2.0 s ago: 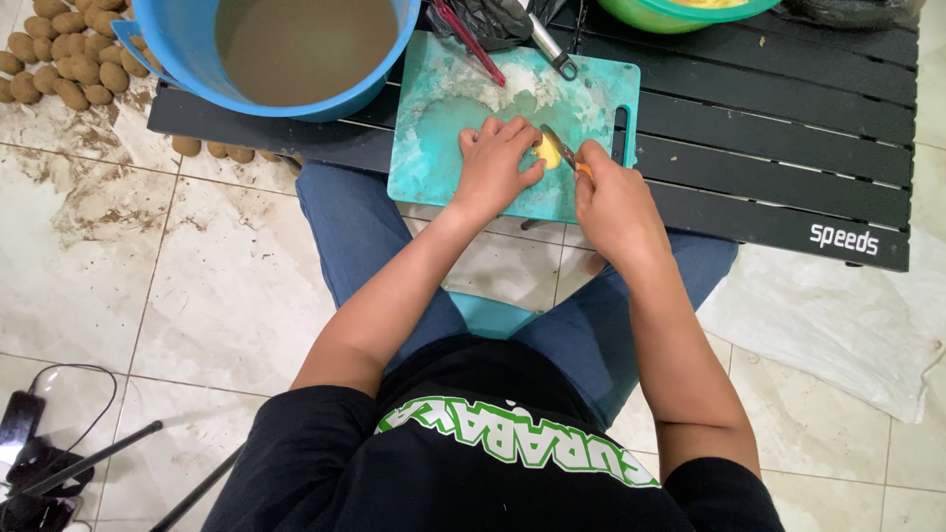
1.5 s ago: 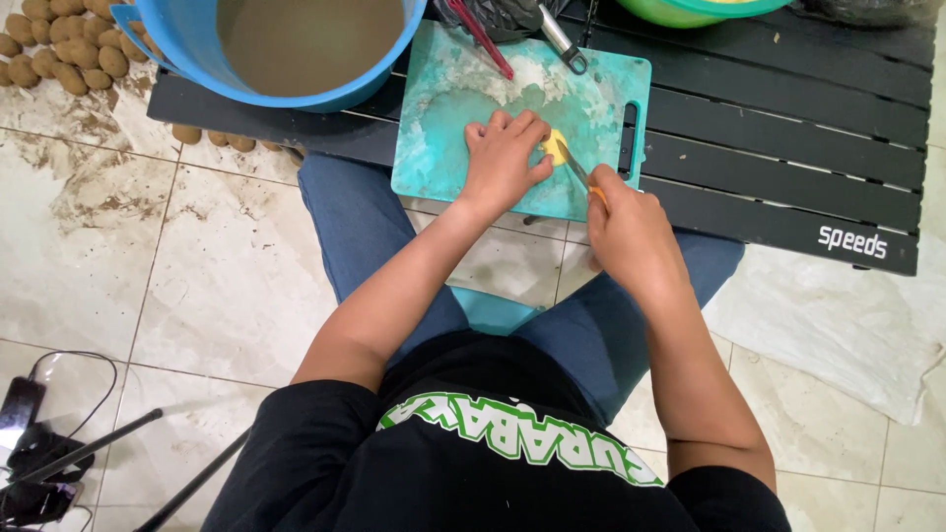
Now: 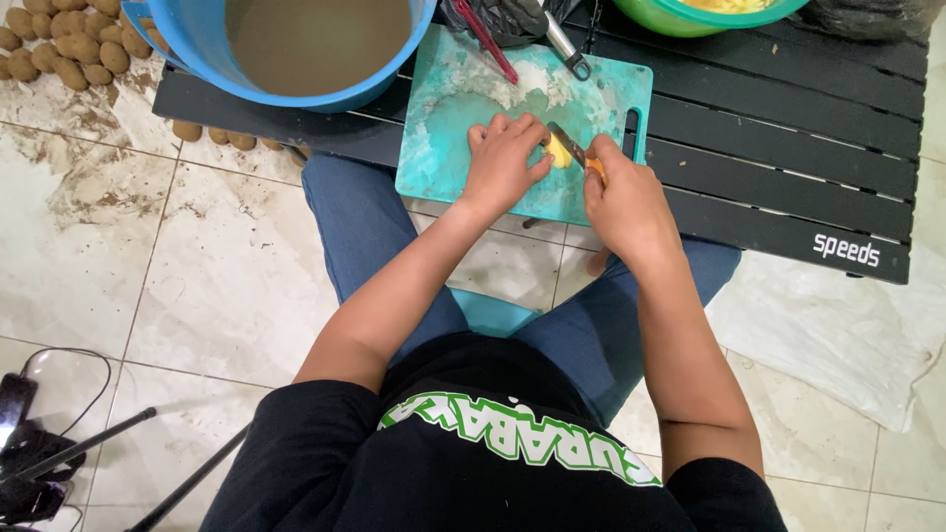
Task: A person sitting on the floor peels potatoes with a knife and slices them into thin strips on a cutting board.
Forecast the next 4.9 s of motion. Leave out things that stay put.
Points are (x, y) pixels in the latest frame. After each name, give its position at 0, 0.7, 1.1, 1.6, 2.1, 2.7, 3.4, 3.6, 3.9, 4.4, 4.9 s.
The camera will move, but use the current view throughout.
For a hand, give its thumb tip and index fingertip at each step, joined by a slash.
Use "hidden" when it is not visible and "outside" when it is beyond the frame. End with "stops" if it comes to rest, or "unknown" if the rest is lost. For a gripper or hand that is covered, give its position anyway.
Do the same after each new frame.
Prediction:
orange-handled knife: (582, 158) (592, 185) (611, 210) (578, 164) (585, 181) (610, 220) (604, 201) (604, 197) (606, 200) (637, 176) (586, 127)
sliced yellow potato piece: (557, 151) (558, 148) (558, 151) (557, 151) (560, 148) (559, 148) (559, 154) (558, 149) (552, 147) (550, 72) outside
left hand: (549, 161)/(543, 148) (549, 160)/(543, 147) (548, 160)/(543, 147) (548, 159)/(543, 149) (548, 156)/(541, 148) (548, 157)/(541, 147) (546, 151)/(543, 153) (554, 154)/(550, 140) (562, 170)/(562, 130) (556, 75)/(559, 66) outside
right hand: (594, 174)/(587, 159) (600, 210)/(590, 198) (620, 226)/(613, 208) (590, 183)/(582, 169) (594, 204)/(587, 190) (619, 238)/(613, 222) (620, 205)/(619, 193) (617, 202)/(616, 191) (618, 203)/(617, 191) (656, 189)/(656, 174) (588, 157)/(593, 137)

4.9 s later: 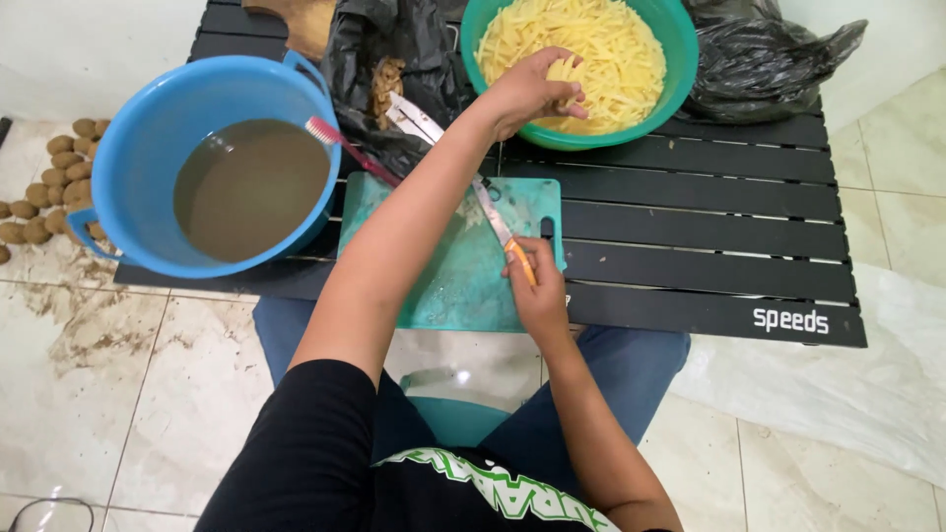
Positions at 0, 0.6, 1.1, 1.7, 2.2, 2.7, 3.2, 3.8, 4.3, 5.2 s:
orange-handled knife: (504, 236) (505, 232) (506, 234) (506, 236) (506, 235) (505, 233) (506, 237) (504, 238) (524, 254) (694, 377)
sliced yellow potato piece: (565, 74) (569, 82) (552, 103) (558, 87) (561, 94) hidden hidden hidden hidden hidden
left hand: (573, 90)/(573, 64) (582, 80)/(583, 74) (571, 69)/(565, 82) (587, 78)/(570, 83) (562, 94)/(574, 79) (551, 92)/(578, 52) (553, 126)/(579, 62) (574, 71)/(589, 50) (645, 91)/(635, 88) (500, 89)/(500, 81)
right hand: (511, 261)/(512, 244) (508, 260)/(510, 242) (508, 261)/(510, 242) (508, 260)/(510, 243) (507, 260)/(510, 242) (508, 261)/(509, 243) (507, 263)/(508, 245) (509, 268)/(511, 248) (532, 270)/(536, 254) (704, 326)/(725, 306)

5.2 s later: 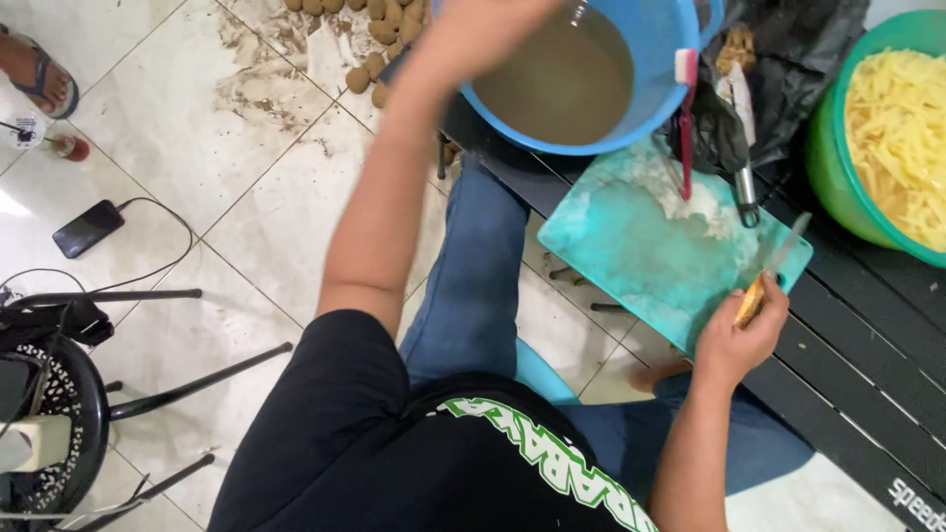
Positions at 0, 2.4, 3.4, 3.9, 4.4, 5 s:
orange-handled knife: (769, 272) (484, 267) stops
brown oval potato: hidden (333, 175) (585, 216) (577, 205) (570, 194) (641, 192)
brown potato with dark patch: hidden (304, 137) (608, 186) (594, 171) (598, 214) (598, 214)
left hand: (575, 4)/(572, 2) (308, 157)/(326, 117) (622, 203)/(622, 131) (592, 200)/(619, 117) (513, 162)/(517, 137) (503, 190)/(507, 174)
right hand: (737, 295)/(762, 276) (793, 492)/(836, 498) (667, 280)/(669, 272) (663, 293)/(662, 276) (602, 232)/(621, 218) (630, 200)/(661, 182)

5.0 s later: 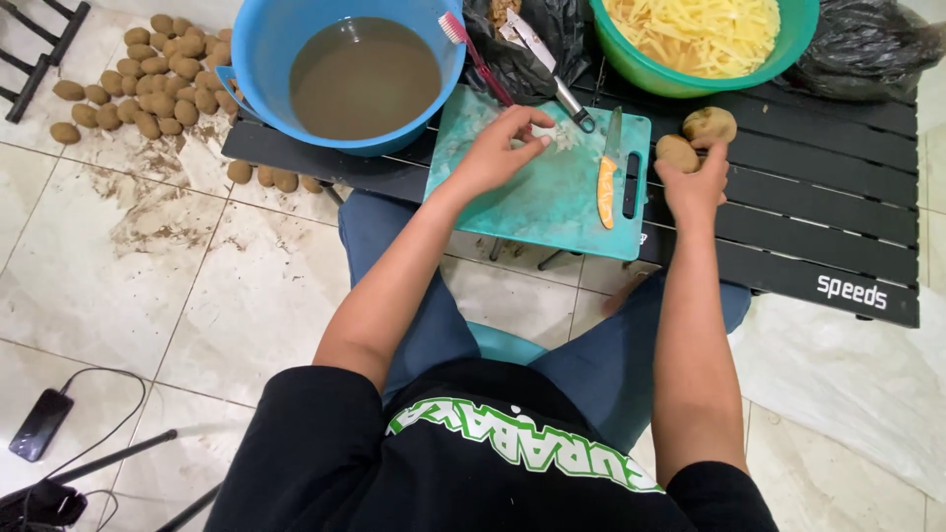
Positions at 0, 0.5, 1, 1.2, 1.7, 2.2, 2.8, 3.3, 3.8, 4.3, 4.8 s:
brown oval potato: (676, 154) (567, 158) outside (356, 7) (390, 84) (398, 78) (394, 74) (367, 2) (369, 45) (376, 50) (379, 53)
red toothbrush: (482, 66) (482, 66) (482, 66) (457, 79) (442, 68) (451, 58) (445, 35) (435, 35) (244, 19) outside (228, 16)
left hand: (546, 141)/(551, 125) (565, 152)/(564, 141) outside outside (395, 102)/(393, 79) (400, 105)/(390, 59) (397, 104)/(387, 57) outside outside/(379, 7) outside/(394, 13) (318, 0)/(390, 21)
right hand: (662, 164)/(695, 146) (549, 177)/(598, 127) (519, 112)/(531, 85) (501, 108)/(511, 81) (510, 113)/(511, 104) (506, 117)/(512, 110) (512, 114)/(521, 102) (511, 121)/(523, 95) (459, 90)/(450, 61) (457, 85)/(446, 57) (441, 112)/(430, 86)

